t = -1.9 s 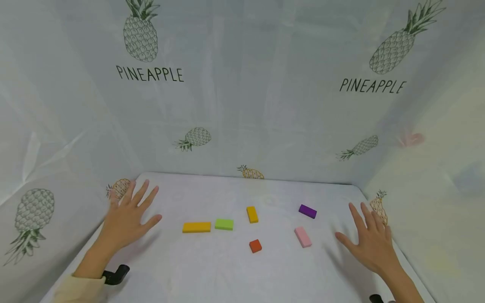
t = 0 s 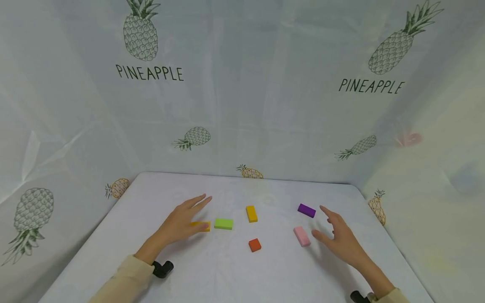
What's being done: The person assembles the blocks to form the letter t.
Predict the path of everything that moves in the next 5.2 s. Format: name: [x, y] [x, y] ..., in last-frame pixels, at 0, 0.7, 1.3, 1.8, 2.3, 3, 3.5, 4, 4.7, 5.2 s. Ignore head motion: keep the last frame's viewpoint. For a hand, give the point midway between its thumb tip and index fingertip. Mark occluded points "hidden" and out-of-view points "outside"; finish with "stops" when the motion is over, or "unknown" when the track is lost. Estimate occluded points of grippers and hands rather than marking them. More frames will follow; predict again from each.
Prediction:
left hand: [209, 215] [222, 221] [225, 227] stops
right hand: [320, 221] [312, 227] [309, 231] [308, 232] [306, 236] [304, 241] stops

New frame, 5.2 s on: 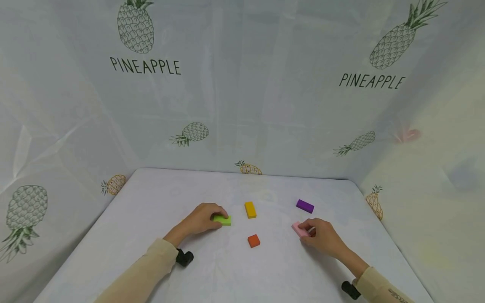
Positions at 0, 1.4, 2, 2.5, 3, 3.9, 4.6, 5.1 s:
light green block: [222, 221] [232, 223] [231, 225] [238, 225] [247, 224] [255, 226] stops
left hand: [225, 226] [234, 228] [234, 230] [241, 229] [251, 229] [258, 230] stops

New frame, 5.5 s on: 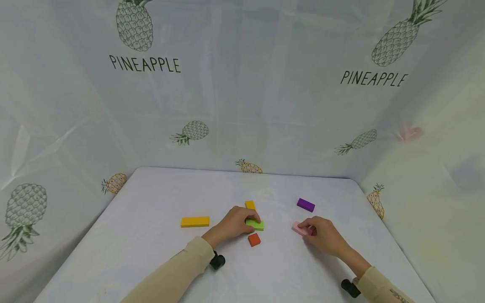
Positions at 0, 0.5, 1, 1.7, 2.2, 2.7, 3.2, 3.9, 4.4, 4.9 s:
pink block: [300, 229] [298, 228] [292, 227] [279, 226] [274, 226] stops
right hand: [305, 236] [304, 232] [297, 231] [283, 230] [278, 230] stops

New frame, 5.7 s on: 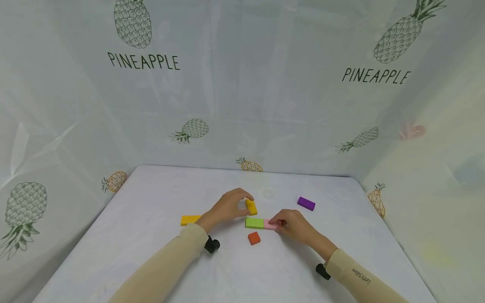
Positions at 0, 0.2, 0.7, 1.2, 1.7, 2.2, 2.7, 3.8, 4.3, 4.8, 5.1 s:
short yellow block: [252, 207] [252, 207] [252, 208] [252, 208] [253, 207] [256, 207] [261, 208] stops
left hand: [252, 209] [251, 208] [255, 211] [254, 212] [255, 210] [258, 210] [262, 212] [265, 215] [265, 214] [266, 208] [266, 209]

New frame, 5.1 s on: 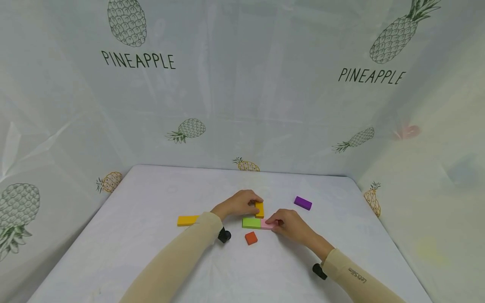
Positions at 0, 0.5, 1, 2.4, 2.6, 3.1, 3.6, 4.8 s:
left hand: [262, 209] [263, 210] [263, 212] [262, 210] [260, 207] [244, 202] [218, 213] [193, 228]

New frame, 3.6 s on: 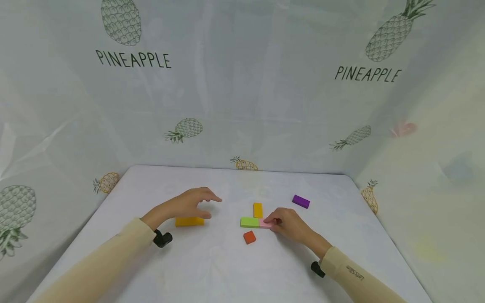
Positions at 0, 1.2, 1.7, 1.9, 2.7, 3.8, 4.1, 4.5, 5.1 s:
long yellow block: [190, 221] [192, 221] [192, 223] [193, 223] [191, 225] [196, 227] [202, 224] [216, 224] [244, 232]
left hand: [216, 212] [191, 227] [191, 226] [191, 225] [190, 233] [196, 234] [203, 231] [219, 231] [247, 239]

